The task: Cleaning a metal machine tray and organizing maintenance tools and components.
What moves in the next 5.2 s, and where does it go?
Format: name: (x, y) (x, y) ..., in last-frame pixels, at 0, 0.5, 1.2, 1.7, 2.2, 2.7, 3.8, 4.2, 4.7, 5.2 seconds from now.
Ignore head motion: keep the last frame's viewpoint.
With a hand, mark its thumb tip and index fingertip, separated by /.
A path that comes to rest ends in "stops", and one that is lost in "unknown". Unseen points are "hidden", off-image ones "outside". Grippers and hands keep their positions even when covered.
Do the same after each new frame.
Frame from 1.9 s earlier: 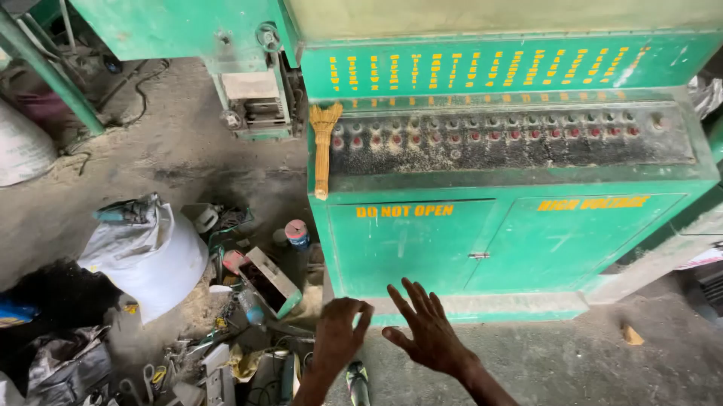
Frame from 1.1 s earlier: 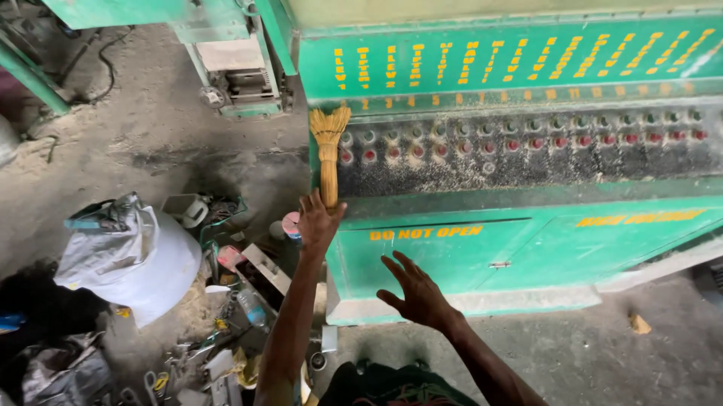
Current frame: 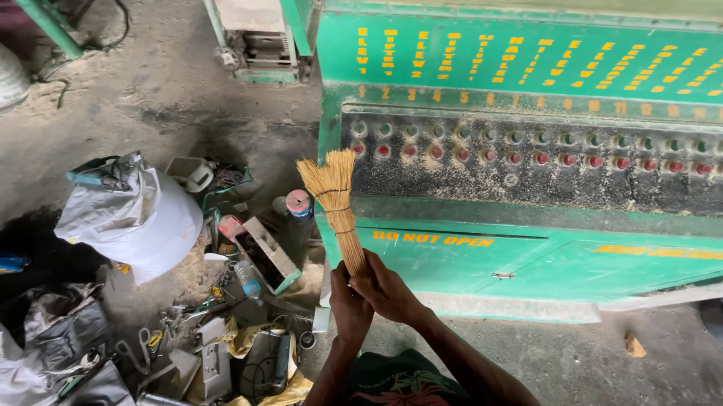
small straw hand broom: (340, 214) (339, 222) (328, 257) (324, 260) (309, 254) (309, 251) (458, 198) (673, 260) (548, 210) (446, 224)
left hand: (373, 279)/(348, 261) (338, 270)/(337, 257) (324, 252)/(334, 253) (325, 254)/(338, 258) (318, 251)/(333, 243) (305, 248)/(326, 255) (375, 298)/(379, 289) (387, 287)/(391, 282) stops
right hand: (354, 281)/(359, 251) (374, 270)/(371, 253) (346, 309)/(353, 256) (338, 297)/(343, 253) (375, 277)/(379, 247) (329, 305)/(338, 253) (484, 202)/(467, 212) (688, 276)/(680, 268) (561, 228)/(563, 221) (467, 241)/(455, 237)

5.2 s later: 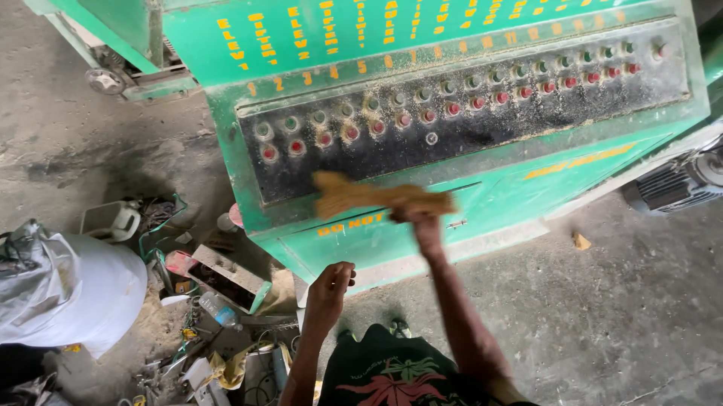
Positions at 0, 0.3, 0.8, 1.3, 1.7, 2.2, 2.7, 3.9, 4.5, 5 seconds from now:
small straw hand broom: (382, 198) (581, 192) (331, 130) (369, 129) (496, 156) (604, 169) (711, 157) (338, 396) (322, 192) (332, 166)
left hand: (346, 272)/(352, 266) (342, 282)/(349, 280) (340, 269)/(345, 264) (309, 282)/(314, 277) (325, 286)/(329, 285) (358, 280)/(356, 277) (455, 268)/(446, 268) (359, 400)/(347, 381) (340, 402)/(357, 404) (297, 382)/(310, 372)
right hand: (409, 206)/(399, 205) (592, 197)/(603, 190) (337, 120)/(345, 115) (370, 124)/(377, 113) (495, 154)/(510, 149) (589, 172)/(613, 170) outside (389, 400)/(366, 378) (350, 211)/(349, 187) (343, 179)/(346, 156)

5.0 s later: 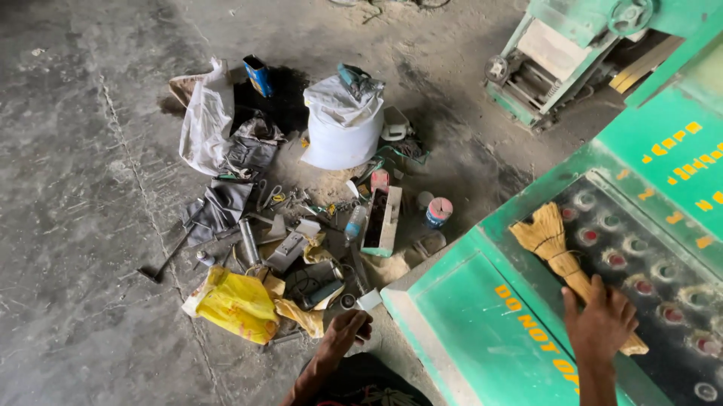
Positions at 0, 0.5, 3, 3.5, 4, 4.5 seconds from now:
left hand: (361, 313)/(369, 322) (390, 304)/(395, 313) outside (21, 55)/(26, 53) (32, 4)/(35, 8) outside
right hand: (565, 290)/(595, 284) (560, 291)/(600, 273) (85, 162)/(88, 171) (20, 51)/(32, 54) (41, 1)/(48, 5) outside

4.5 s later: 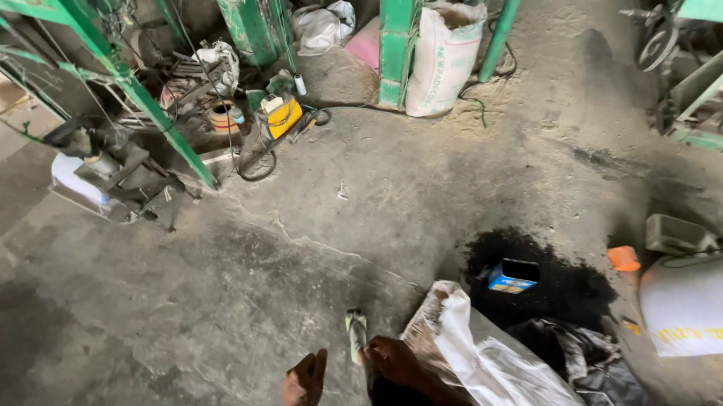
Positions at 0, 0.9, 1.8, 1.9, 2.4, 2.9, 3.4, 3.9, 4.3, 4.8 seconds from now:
left hand: (320, 353)/(311, 372) (332, 151)/(330, 156) (462, 64)/(456, 71) (472, 60)/(466, 66) (541, 15)/(536, 21) outside outside outside outside outside
right hand: (367, 352)/(369, 351) (345, 139)/(346, 144) (480, 67)/(477, 70) (495, 55)/(493, 56) (555, 34)/(553, 36) (577, 24)/(574, 28) outside outside outside outside

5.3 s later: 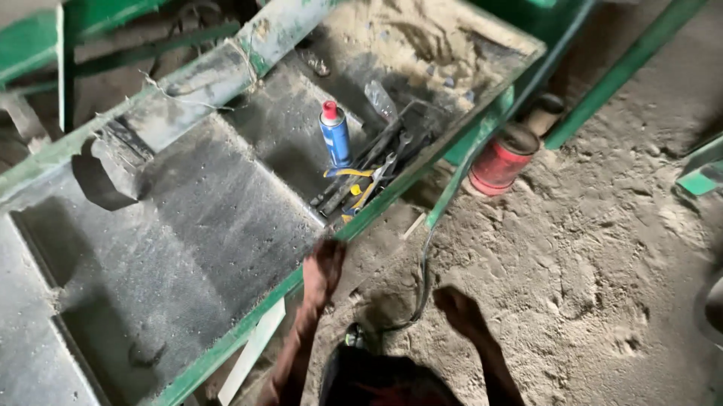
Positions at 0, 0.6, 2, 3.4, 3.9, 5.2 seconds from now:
dark-handled wire brush: hidden hidden outside (264, 209) (265, 226) (198, 319)
left hand: (342, 245)/(338, 245) (322, 212)/(320, 221) (312, 183)/(312, 180) (245, 208)/(223, 211) (231, 228)/(231, 228) (150, 401)/outside
right hand: (437, 295)/(436, 295) (381, 126)/(379, 127) outside (267, 196)/(261, 221) (271, 226)/(253, 211) (196, 333)/(210, 325)

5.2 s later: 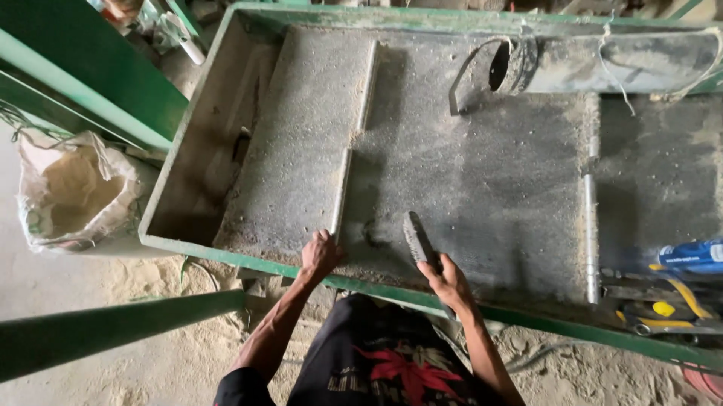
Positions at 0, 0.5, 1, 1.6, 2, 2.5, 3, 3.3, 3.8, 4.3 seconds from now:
dark-handled wire brush: (425, 250) (425, 223) (420, 222) (415, 222) (415, 222) (415, 222) (411, 221) (405, 222) (363, 170) (430, 211)
left hand: (341, 253)/(326, 240) (345, 247)/(324, 240) (343, 257)/(330, 260) (339, 253)/(329, 261) (340, 254)/(328, 259) (340, 253)/(328, 259) (337, 261)/(323, 262) (334, 256)/(323, 260) (295, 244)/(297, 233) (308, 234)/(309, 229)
right hand: (421, 264)/(426, 261) (429, 242)/(440, 219) (344, 173)/(348, 159) (336, 162)/(345, 163) (331, 160)/(339, 159) (335, 162)/(344, 163) (404, 228)/(421, 203) (407, 238)/(417, 215) (362, 188)/(367, 178) (429, 227)/(439, 220)

